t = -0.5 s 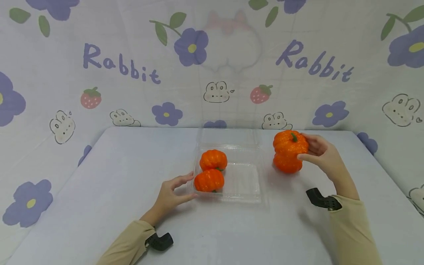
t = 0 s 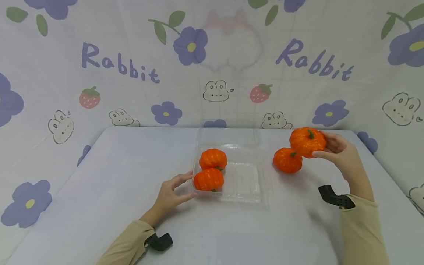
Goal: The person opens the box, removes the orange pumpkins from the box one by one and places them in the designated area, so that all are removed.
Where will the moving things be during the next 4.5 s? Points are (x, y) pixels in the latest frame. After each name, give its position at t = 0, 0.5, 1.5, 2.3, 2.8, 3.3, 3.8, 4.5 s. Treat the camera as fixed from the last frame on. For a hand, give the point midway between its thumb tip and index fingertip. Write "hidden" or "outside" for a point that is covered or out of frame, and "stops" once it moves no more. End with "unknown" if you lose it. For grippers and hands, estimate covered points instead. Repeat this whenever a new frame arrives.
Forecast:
small orange pumpkin: (307, 142) (316, 144) (324, 153) (319, 161) stops
right hand: (312, 142) (318, 143) (324, 152) (319, 157) (319, 157) (318, 158) (321, 155) (327, 141)

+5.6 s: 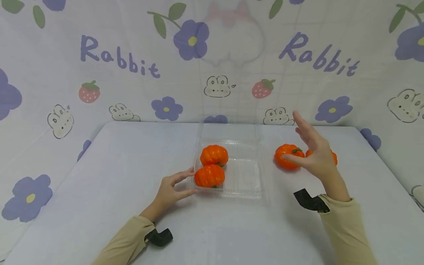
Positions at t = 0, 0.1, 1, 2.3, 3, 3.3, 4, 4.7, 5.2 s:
small orange pumpkin: (209, 176) (209, 176) (209, 176) (209, 177) (209, 177) (210, 177) (211, 171) (215, 168) (218, 164)
right hand: (283, 135) (277, 137) (231, 160) (216, 173) (216, 173) (217, 173) (220, 170) (221, 162) (225, 158)

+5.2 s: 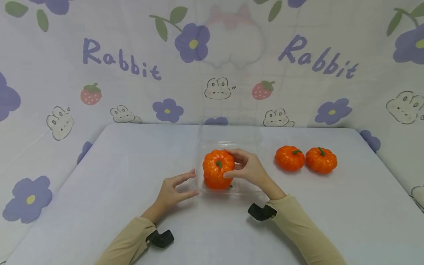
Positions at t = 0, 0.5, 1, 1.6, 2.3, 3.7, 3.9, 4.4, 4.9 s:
small orange pumpkin: (219, 165) (233, 162) (262, 168) (287, 179) (297, 183) (298, 184) (297, 185) stops
right hand: (226, 159) (240, 158) (265, 158) (288, 170) (297, 177) (297, 177) (297, 176) (304, 171) (297, 158)

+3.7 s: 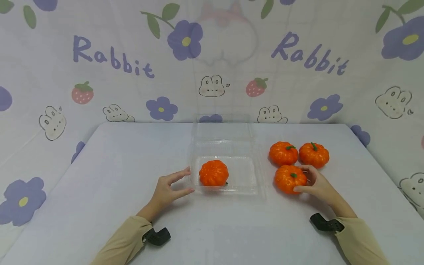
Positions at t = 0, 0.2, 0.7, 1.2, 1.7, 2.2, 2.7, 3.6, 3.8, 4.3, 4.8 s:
small orange pumpkin: (214, 174) (214, 174) (214, 174) (214, 174) (214, 174) (214, 174) (214, 174) (209, 167) (209, 164) (210, 166) (213, 167)
right hand: (291, 172) (291, 172) (297, 166) (290, 154) (252, 147) (234, 159) (226, 172) (216, 164) (216, 162) (219, 161) (219, 162)

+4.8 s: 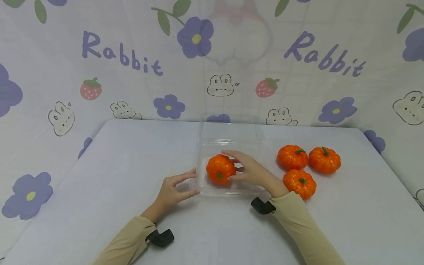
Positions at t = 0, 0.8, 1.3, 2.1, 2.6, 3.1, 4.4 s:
small orange pumpkin: (221, 169) (224, 170) (228, 169) (232, 161) (239, 165) (253, 161) (295, 172)
right hand: (227, 164) (229, 163) (233, 163) (239, 156) (248, 158) (261, 155) (300, 170)

